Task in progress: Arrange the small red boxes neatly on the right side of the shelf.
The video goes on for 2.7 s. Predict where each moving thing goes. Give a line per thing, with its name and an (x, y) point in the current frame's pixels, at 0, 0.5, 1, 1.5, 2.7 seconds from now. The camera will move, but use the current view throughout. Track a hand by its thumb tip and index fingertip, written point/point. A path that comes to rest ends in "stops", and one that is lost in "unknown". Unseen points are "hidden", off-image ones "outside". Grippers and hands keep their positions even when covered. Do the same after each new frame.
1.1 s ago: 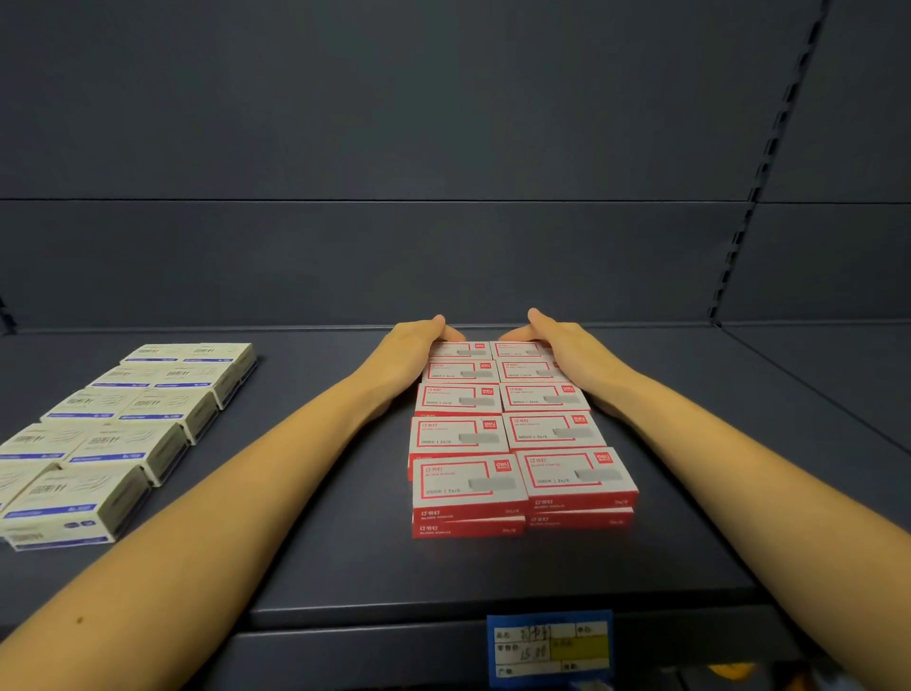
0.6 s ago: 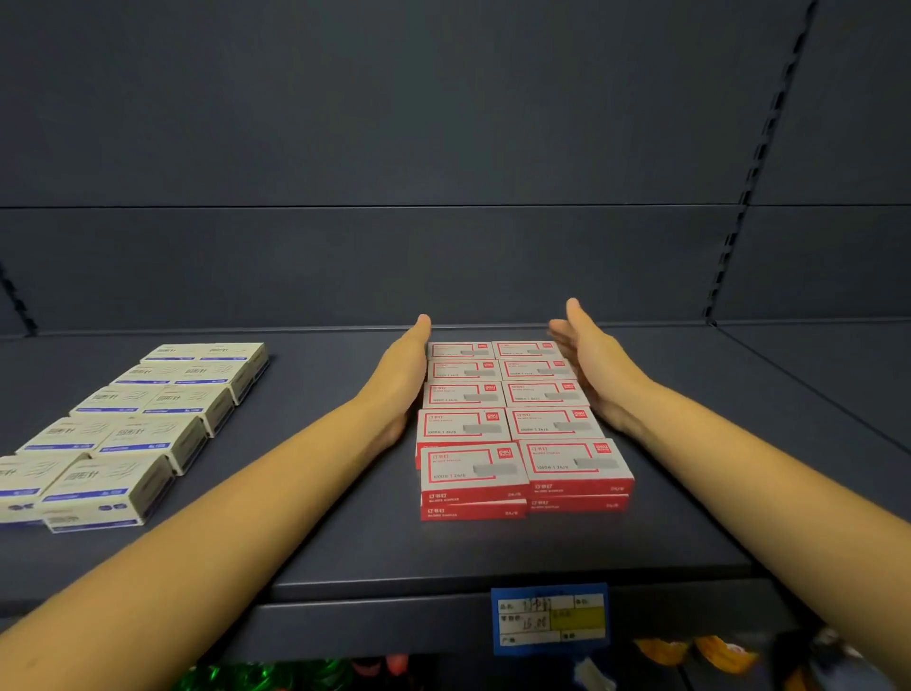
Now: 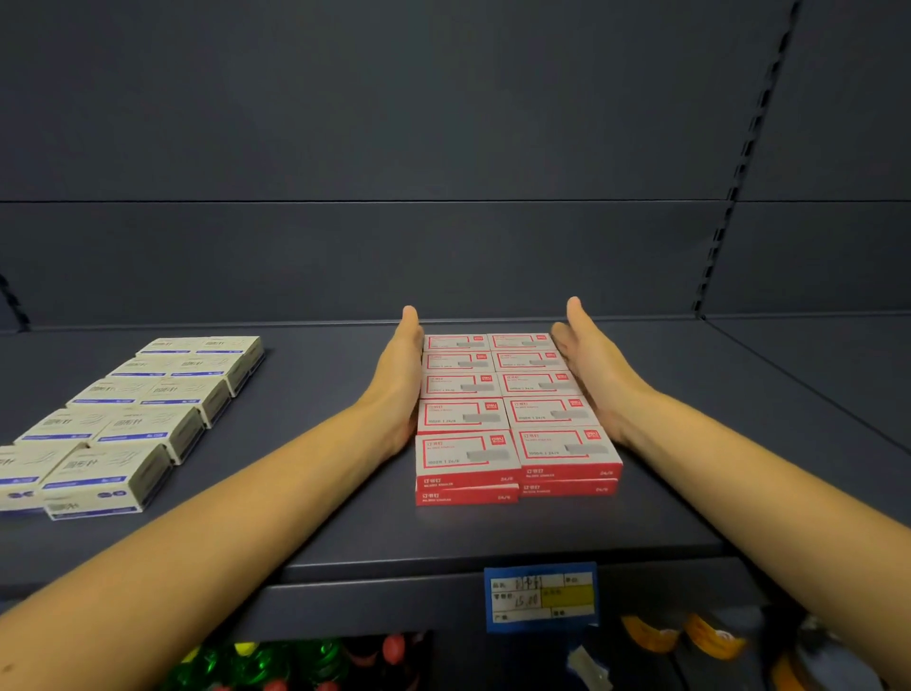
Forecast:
left hand: (419, 311)/(454, 333) (431, 346)/(464, 375) (432, 308)/(450, 333) (444, 331)/(463, 338) (423, 320)/(466, 359)
right hand: (565, 307)/(528, 352) (573, 342)/(539, 389) (537, 314)/(522, 334) (522, 328)/(514, 355) (566, 322)/(543, 361)

